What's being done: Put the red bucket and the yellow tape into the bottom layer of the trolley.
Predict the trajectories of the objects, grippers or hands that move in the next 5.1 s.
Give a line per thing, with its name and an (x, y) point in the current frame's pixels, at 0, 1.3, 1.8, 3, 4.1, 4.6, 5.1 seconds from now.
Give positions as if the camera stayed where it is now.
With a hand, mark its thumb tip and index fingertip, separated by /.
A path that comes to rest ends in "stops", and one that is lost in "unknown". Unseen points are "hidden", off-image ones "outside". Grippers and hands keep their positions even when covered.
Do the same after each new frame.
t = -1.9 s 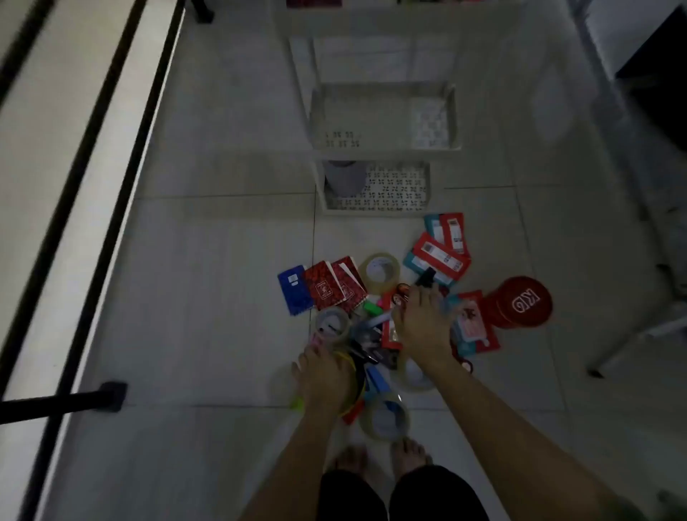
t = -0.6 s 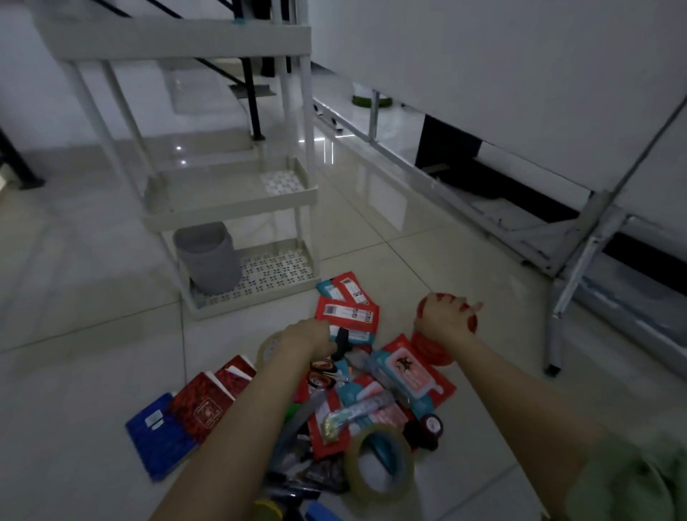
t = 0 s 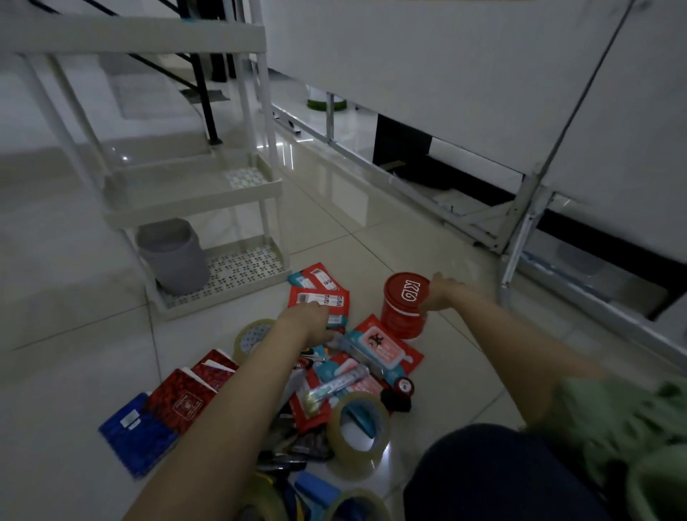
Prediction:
red bucket with lid: (405, 305) (404, 305) (329, 256) (233, 258) (229, 252) (226, 250) (225, 247)
left hand: (333, 331)/(325, 312) (355, 330)/(353, 304) (284, 288)/(249, 267) (214, 316)/(204, 289) (237, 310)/(218, 288) (229, 323)/(217, 296) (219, 336)/(201, 324)
right hand: (414, 314)/(441, 276) (384, 313)/(381, 268) (304, 253)/(297, 225) (209, 250)/(237, 223) (224, 262)/(221, 232) (228, 268)/(222, 235) (228, 333)/(208, 318)

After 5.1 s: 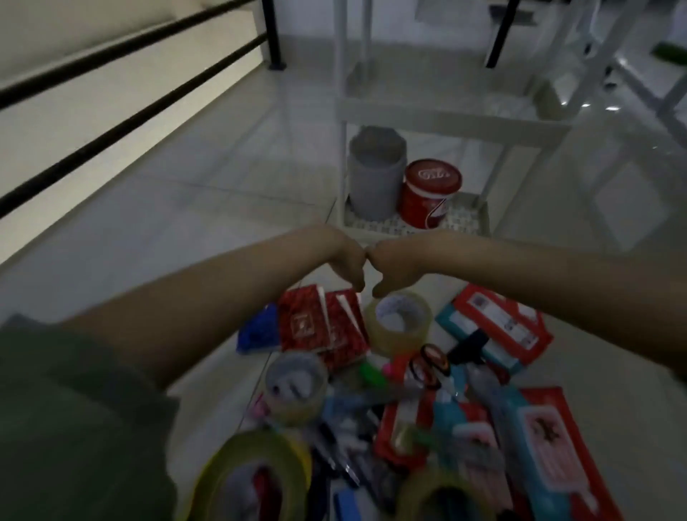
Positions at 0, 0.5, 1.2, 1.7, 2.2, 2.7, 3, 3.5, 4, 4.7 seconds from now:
yellow and black striped tape roll: (252, 483) (252, 483) (283, 469) (363, 288) (453, 213) (456, 217) (478, 205) (471, 198) (470, 197) (475, 188)
left hand: (360, 287)/(354, 260) (249, 452)/(268, 413) (270, 438)/(263, 422) (351, 268)/(329, 281) (388, 225)/(372, 213) (421, 208)/(420, 183) (428, 206)/(429, 174) (417, 210)/(426, 174) (420, 223)/(423, 190) (412, 268)/(425, 237)
right hand: (369, 292)/(363, 260) (329, 483)/(266, 447) (335, 497)/(286, 424) (380, 324)/(383, 294) (433, 230)/(452, 227) (439, 230)/(452, 225) (464, 209)/(473, 206) (467, 196)/(467, 196) (452, 202)/(477, 163) (462, 216)/(470, 184)

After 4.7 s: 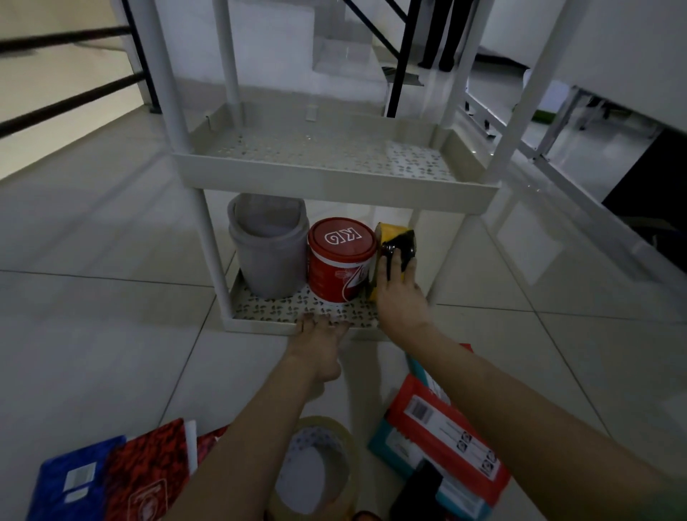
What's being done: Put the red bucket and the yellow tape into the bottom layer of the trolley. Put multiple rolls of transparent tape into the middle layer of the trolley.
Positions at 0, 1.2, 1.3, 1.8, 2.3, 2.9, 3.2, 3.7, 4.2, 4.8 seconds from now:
yellow and black striped tape roll: (394, 256) (399, 272) stops
transparent tape roll: (312, 473) (312, 473) (312, 473) (312, 473) (312, 473) (312, 473) (312, 473) (311, 482) (342, 335) (432, 72)
left hand: (331, 364)/(344, 316) outside/(294, 495) outside/(286, 505) outside/(293, 486) outside/(287, 492) (367, 485)/(366, 426) outside/(289, 505) outside/(327, 485) (264, 425)/(325, 379) (400, 29)/(383, 23)
right hand: (384, 291)/(387, 249) (356, 497)/(334, 443) outside/(336, 469) outside/(343, 481) (479, 479)/(472, 419) (456, 469)/(461, 424) outside/(407, 498) outside/(393, 470) (297, 414)/(372, 285) (349, 25)/(466, 53)

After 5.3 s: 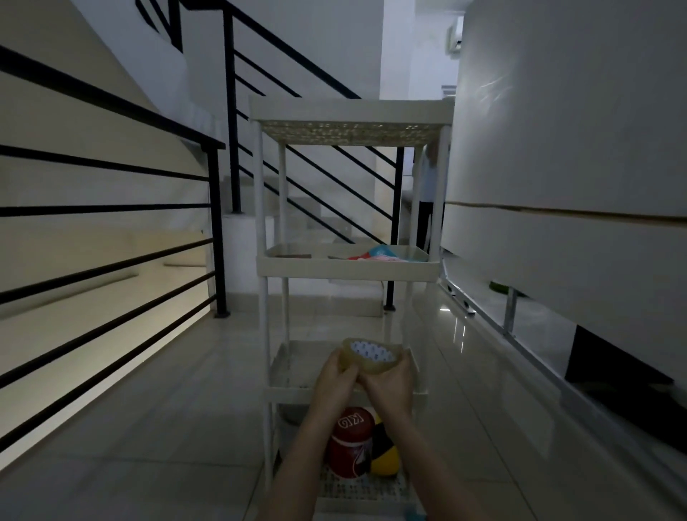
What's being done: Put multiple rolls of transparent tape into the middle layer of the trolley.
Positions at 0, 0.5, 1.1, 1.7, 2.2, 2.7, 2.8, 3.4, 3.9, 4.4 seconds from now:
transparent tape roll: (371, 357) (376, 354) (381, 368) (395, 372) stops
transparent tape roll: outside outside outside outside outside outside outside (327, 399) (341, 380) (345, 369)
left hand: (355, 361)/(356, 348) (351, 364)/(350, 354) (376, 398)/(369, 366) (364, 438)/(364, 420) outside outside outside (326, 420)/(301, 399) (356, 386)/(317, 367) (363, 368)/(317, 355)
right hand: (340, 367)/(380, 355) (344, 368)/(394, 344) (381, 374)/(398, 361) (367, 418)/(370, 407) outside outside outside (311, 416)/(345, 394) (327, 400)/(362, 357) (367, 387)/(387, 354)

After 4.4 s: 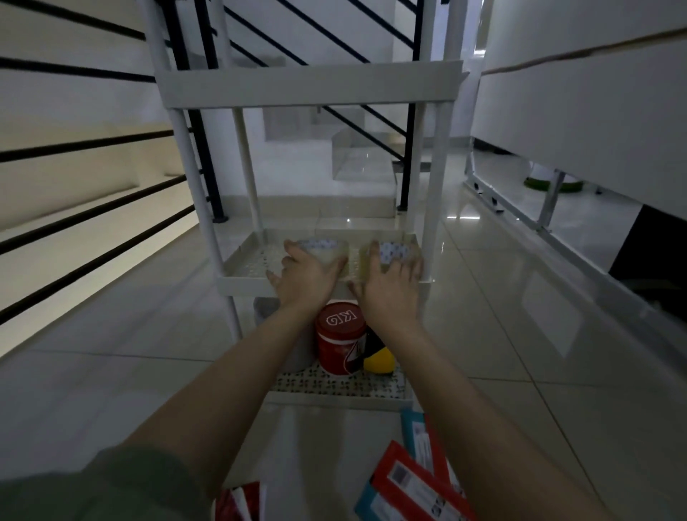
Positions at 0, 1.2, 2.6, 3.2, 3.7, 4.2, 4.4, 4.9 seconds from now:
transparent tape roll: outside outside outside outside (228, 252) (268, 245) (274, 260) (274, 260)
transparent tape roll: outside outside outside (345, 512) (334, 291) (390, 242) (384, 242) (327, 190)
left hand: (344, 254)/(285, 240) outside outside outside (242, 294)/(222, 284) (283, 250)/(266, 241) (293, 264)/(265, 255) (284, 280)/(266, 295)
right hand: (348, 276)/(378, 237) outside outside outside/(322, 438) (300, 320)/(347, 238) (362, 242)/(418, 195) (353, 244)/(409, 196) (296, 202)/(340, 144)

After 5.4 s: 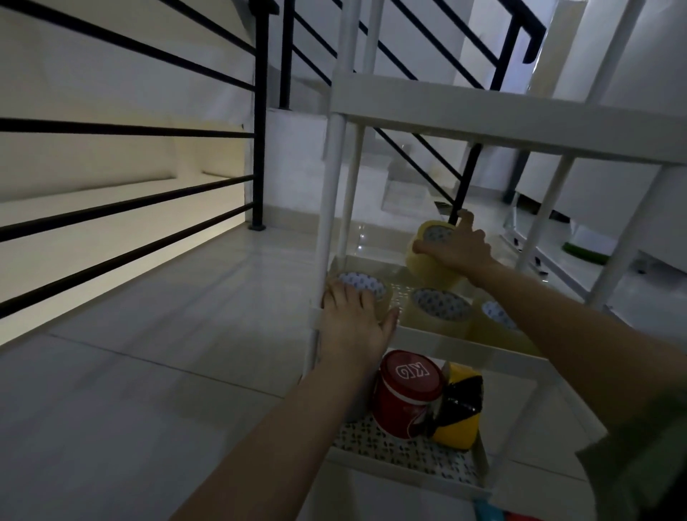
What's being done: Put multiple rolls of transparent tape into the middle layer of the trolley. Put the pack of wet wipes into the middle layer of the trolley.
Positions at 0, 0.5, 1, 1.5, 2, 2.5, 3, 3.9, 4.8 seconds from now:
transparent tape roll: (361, 292) (363, 292) (363, 294) (367, 295) (374, 290) (458, 243) (503, 283) (511, 281) (511, 302)
transparent tape roll: (435, 252) (399, 254) (361, 257) (362, 257) (368, 260) (391, 263) (438, 272) (453, 276) (434, 290)
left hand: (386, 320)/(349, 334) (389, 319)/(362, 327) (383, 315)/(361, 313) (377, 317)/(357, 318) (370, 288)/(360, 286) (393, 255)/(373, 225) (411, 251)/(418, 234) (438, 310)/(448, 258) outside
right hand: (410, 244)/(458, 211) (372, 256)/(424, 222) (365, 243)/(382, 242) (386, 248)/(391, 241) (408, 295)/(403, 249) (454, 257)/(479, 225) (506, 278)/(511, 283) (501, 316)/(507, 280) outside

